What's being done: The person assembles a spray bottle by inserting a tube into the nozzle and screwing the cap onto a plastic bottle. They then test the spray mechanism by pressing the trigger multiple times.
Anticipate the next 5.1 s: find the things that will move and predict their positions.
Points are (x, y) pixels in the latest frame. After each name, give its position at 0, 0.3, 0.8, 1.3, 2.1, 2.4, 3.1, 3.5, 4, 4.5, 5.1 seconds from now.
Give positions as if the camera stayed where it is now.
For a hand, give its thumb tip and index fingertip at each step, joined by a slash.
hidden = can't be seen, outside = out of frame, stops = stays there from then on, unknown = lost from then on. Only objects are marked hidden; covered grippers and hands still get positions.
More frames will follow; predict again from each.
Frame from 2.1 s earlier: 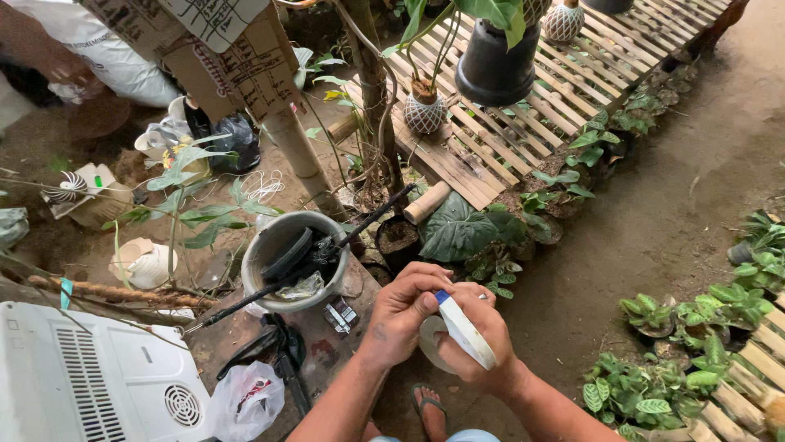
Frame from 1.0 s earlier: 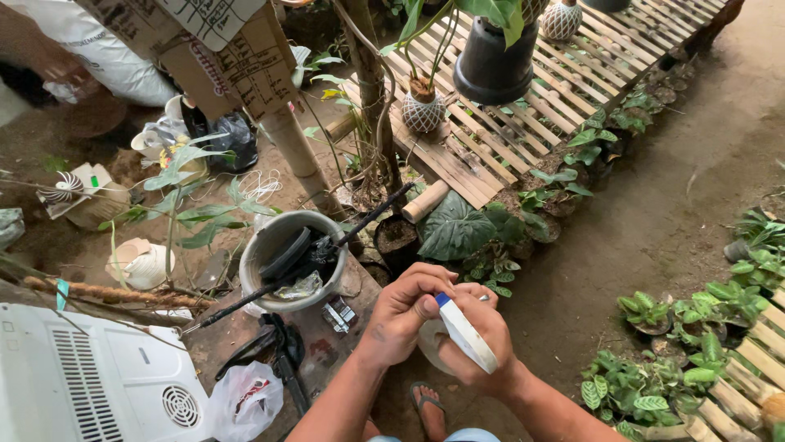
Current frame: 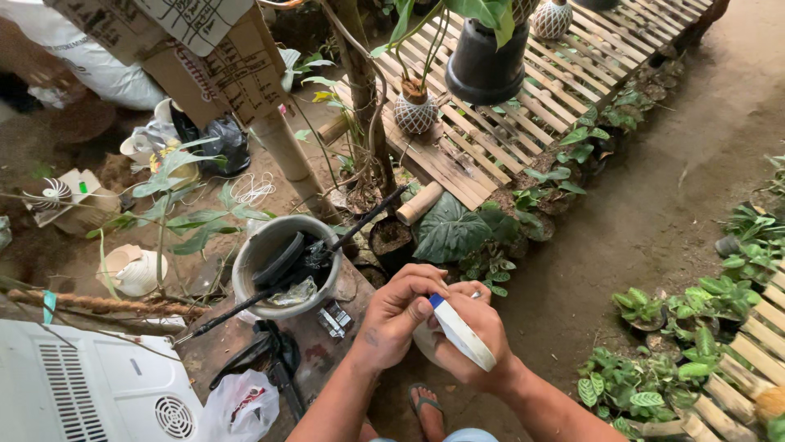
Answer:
white and blue trigger spray head: (461, 331) (459, 327) (466, 319) (457, 313) (456, 314) (456, 313) (458, 315) (508, 250) (531, 192) (521, 214) (500, 237)
clear plastic bottle: (427, 343) (426, 335) (435, 323) (432, 320) (430, 320) (430, 320) (431, 320) (470, 302) (482, 280) (479, 283) (469, 292)
left hand: (429, 302)/(442, 298) (434, 300)/(444, 291) (436, 294)/(440, 281) (430, 292)/(429, 278) (429, 292)/(428, 276) (428, 290)/(427, 275) (429, 292)/(429, 276) (426, 243)/(425, 226) (490, 170)/(486, 153) (480, 192)/(477, 164) (466, 213)/(463, 185)
right hand: (439, 337)/(432, 324) (440, 336)/(440, 294) (433, 317)/(462, 257) (434, 319)/(461, 252) (435, 322)/(463, 256) (431, 321)/(465, 254) (432, 317)/(448, 263) (468, 254)/(486, 199) (497, 216)/(522, 126) (479, 231)/(496, 158) (466, 249)/(478, 178)

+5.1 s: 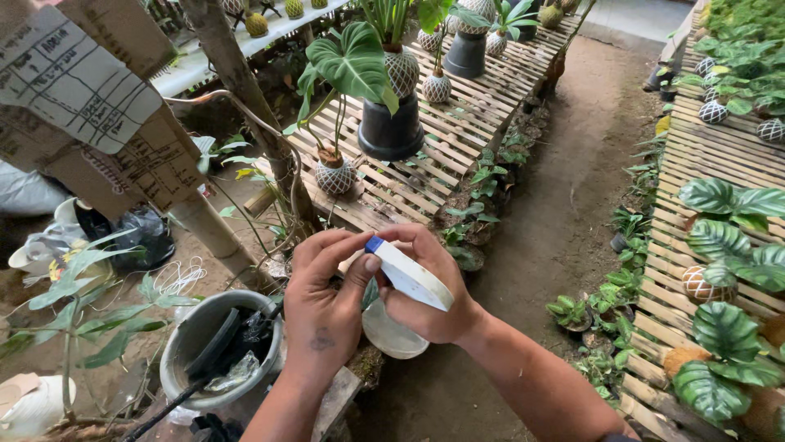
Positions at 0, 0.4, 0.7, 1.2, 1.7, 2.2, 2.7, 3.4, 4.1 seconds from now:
white and blue trigger spray head: (408, 274) (403, 280) (396, 295) (400, 311) (396, 317) (400, 331) (403, 339) stops
clear plastic bottle: (394, 329) (388, 333) (389, 344) (391, 354) (393, 363) (393, 374) (394, 377) (386, 378) (384, 378)
left hand: (374, 259)/(368, 236) (367, 268)/(361, 243) (365, 281)/(360, 257) (369, 295)/(363, 272) (367, 303)/(360, 277) (365, 318)/(367, 302) (368, 305)/(375, 317) (364, 316)/(374, 315) (361, 319)/(372, 316)
right hand: (385, 291)/(381, 228) (376, 301)/(375, 232) (377, 309)/(377, 244) (377, 322)/(377, 258) (379, 332)/(388, 261) (381, 342)/(391, 264) (385, 353)/(399, 274) (385, 357)/(394, 281) (378, 356)/(386, 283)

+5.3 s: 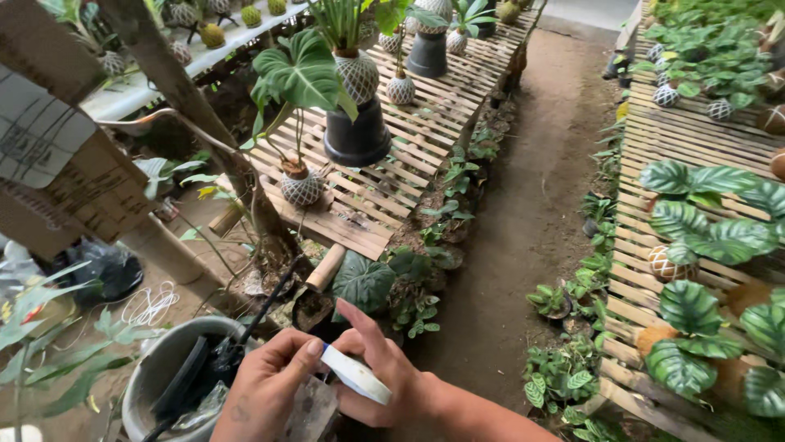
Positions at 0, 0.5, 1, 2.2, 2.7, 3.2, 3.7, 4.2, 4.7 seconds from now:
left hand: (314, 347)/(323, 355) (314, 335)/(326, 332) (315, 332)/(325, 333) (311, 340)/(321, 334) (310, 342)/(320, 338) (305, 346)/(315, 338) (307, 350)/(316, 343) (306, 348)/(312, 335) (308, 358)/(304, 341)
right hand: (341, 389)/(347, 306) (324, 364)/(329, 315) (329, 371)/(347, 301) (326, 362)/(332, 308) (325, 371)/(324, 315) (330, 380)/(346, 297) (327, 377)/(322, 315) (333, 377)/(347, 297) (333, 384)/(336, 305)

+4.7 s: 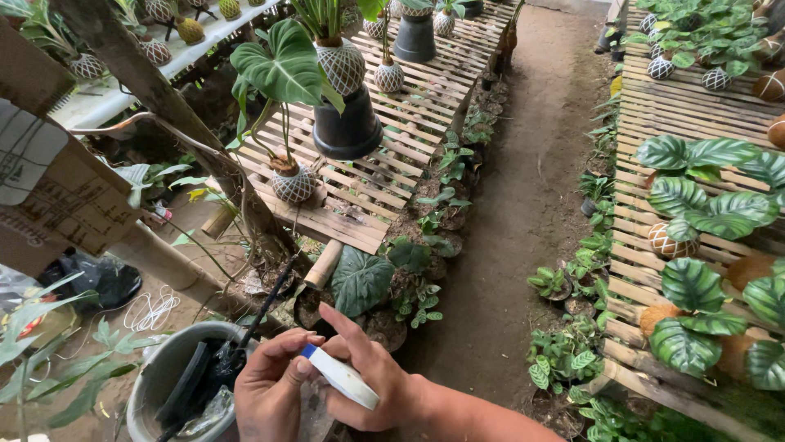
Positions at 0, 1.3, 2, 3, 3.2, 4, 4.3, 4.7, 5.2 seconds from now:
white and blue trigger spray head: (341, 377) (350, 383) (359, 370) (294, 358) (304, 345) (336, 333) (309, 313) (294, 311) (293, 314)
clear plastic bottle: hidden hidden (327, 433) (302, 432) (313, 420) (354, 429) (319, 386) (304, 381) (319, 422)
left hand: (307, 362)/(303, 345) (316, 372)/(310, 364) (324, 362)/(317, 357) (353, 396)/(287, 399) (365, 396)/(298, 380) (395, 434)/(376, 358) (365, 382)/(309, 356) (349, 369)/(292, 356) (361, 419)/(333, 338)
right hand: (333, 389)/(332, 309) (329, 387)/(327, 318) (342, 390)/(330, 313) (282, 392)/(268, 367) (295, 382)/(293, 388) (351, 311)/(293, 344) (328, 327)/(291, 298) (292, 353)/(282, 334) (315, 343)/(245, 315)

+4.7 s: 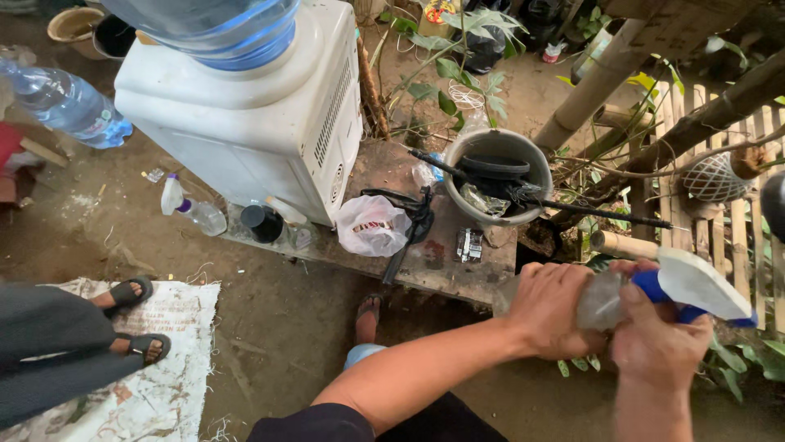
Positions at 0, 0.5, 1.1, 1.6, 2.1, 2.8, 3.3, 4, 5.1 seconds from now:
white and blue trigger spray head: (697, 287) (744, 305) (765, 298) outside outside outside (657, 251) (494, 287) (479, 288)
clear plastic bottle: (581, 301) (588, 342) (600, 331) (545, 320) (450, 269) (439, 246) (434, 243) (447, 239) (447, 239)
thin white dip tube: hidden hidden (697, 320) (688, 337) (690, 333) (705, 371) (612, 316) (508, 320) (536, 364)
left hand: (591, 339)/(585, 275) (595, 382)/(645, 325) (579, 377)/(608, 306) (541, 351)/(552, 297) (463, 286)/(449, 252) (454, 264)/(435, 232) (445, 265)/(415, 227) (479, 293)/(479, 294) (476, 299)/(471, 288)
right hand: (631, 291)/(647, 275) (723, 341)/(698, 245) (753, 326)/(745, 279) outside outside outside (666, 283)/(639, 270) (498, 329)/(496, 331) (529, 381)/(526, 369)

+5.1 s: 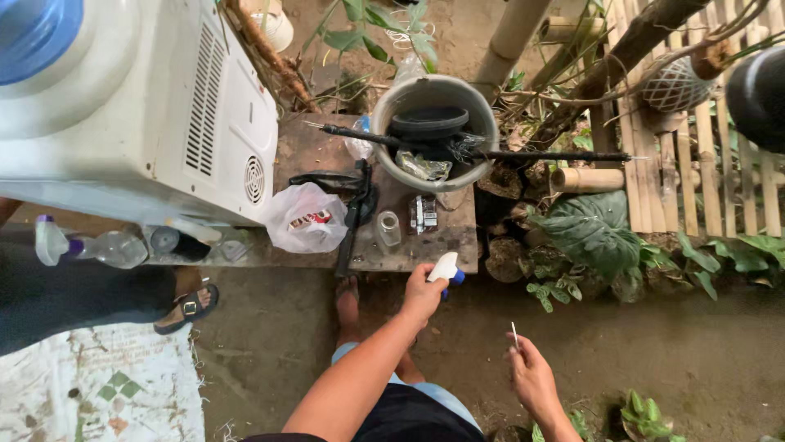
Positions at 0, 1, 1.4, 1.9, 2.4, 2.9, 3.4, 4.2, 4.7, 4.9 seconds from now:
white and blue trigger spray head: (444, 270) (330, 288) (365, 308) (442, 297) (452, 232) (454, 256) stops
thin white dip tube: (515, 336) (421, 254) stops
clear bottle with pale blue label: hidden hidden hidden (247, 248) (245, 275) (249, 300) (365, 277) (519, 313) (466, 314) (390, 315)
translucent spray head with orange nozzle: (194, 231) (194, 231) (194, 231) (204, 222) (172, 254) (68, 232) (358, 234) outside outside outside
left hand: (446, 278)/(439, 267) (339, 301)/(334, 294) (390, 325)/(389, 313) (258, 225)/(222, 243) (237, 275)/(225, 262) (209, 300)/(227, 249) (393, 258)/(371, 230) (541, 328)/(524, 286) (489, 319)/(478, 291) (413, 312)/(399, 296)
right hand: (511, 351)/(508, 338) (468, 201)/(473, 195) (396, 326)/(388, 308) (474, 300)/(470, 299) (477, 245)/(482, 236) (481, 238)/(485, 235) (455, 281)/(448, 265) (672, 294)/(655, 275) (765, 305)/(771, 277) (732, 309)/(758, 302)

